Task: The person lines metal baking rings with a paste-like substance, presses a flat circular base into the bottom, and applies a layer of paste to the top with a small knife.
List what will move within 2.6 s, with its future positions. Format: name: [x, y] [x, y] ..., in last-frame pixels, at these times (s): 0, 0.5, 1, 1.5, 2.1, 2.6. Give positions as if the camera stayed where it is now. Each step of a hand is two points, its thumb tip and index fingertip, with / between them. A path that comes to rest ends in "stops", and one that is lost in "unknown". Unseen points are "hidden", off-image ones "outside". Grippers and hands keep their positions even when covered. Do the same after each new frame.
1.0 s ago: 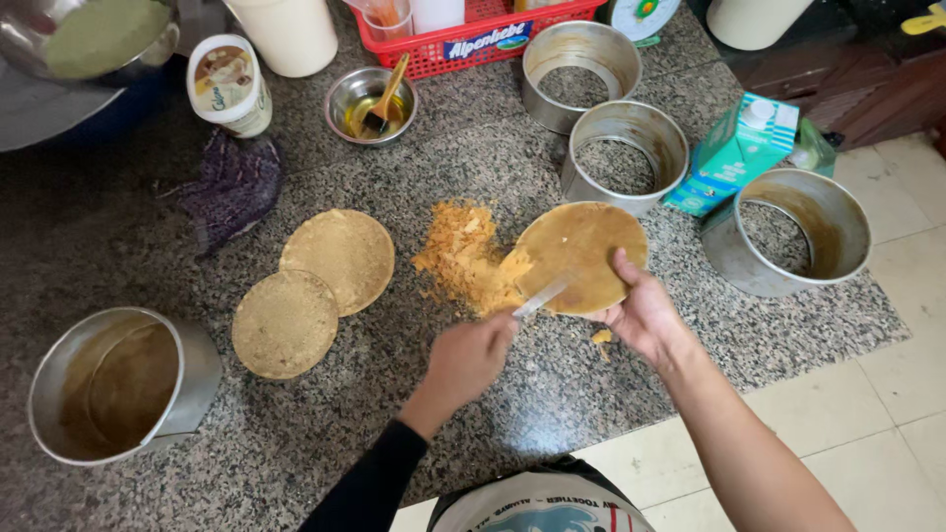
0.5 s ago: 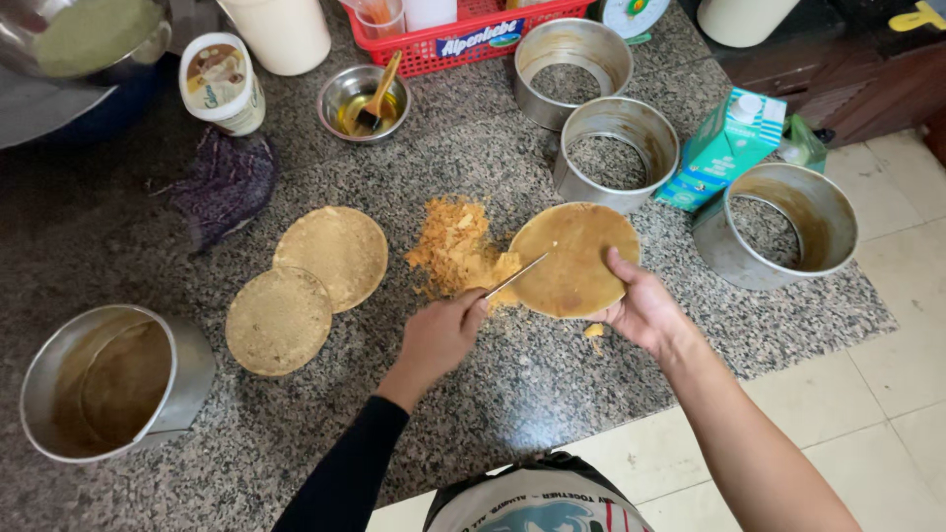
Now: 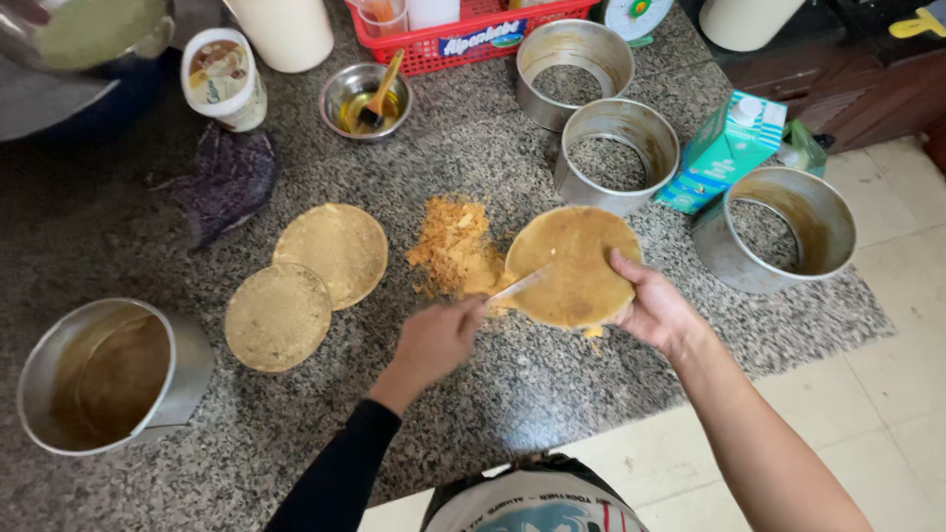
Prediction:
round metal pan base: [573, 266] [572, 281] [556, 257] [579, 246] [577, 259] [570, 265]
small knife: [511, 290] [535, 303] [495, 264] [533, 295] [533, 309] [506, 278]
left hand: [488, 310]/[491, 302] [499, 316]/[501, 306] [510, 287]/[513, 299] [496, 317]/[498, 301] [493, 319]/[500, 311] [484, 295]/[486, 287]
right hand: [620, 254]/[591, 257] [616, 260]/[590, 263] [581, 261]/[554, 255] [623, 237]/[592, 238] [618, 238]/[592, 241] [614, 245]/[587, 247]

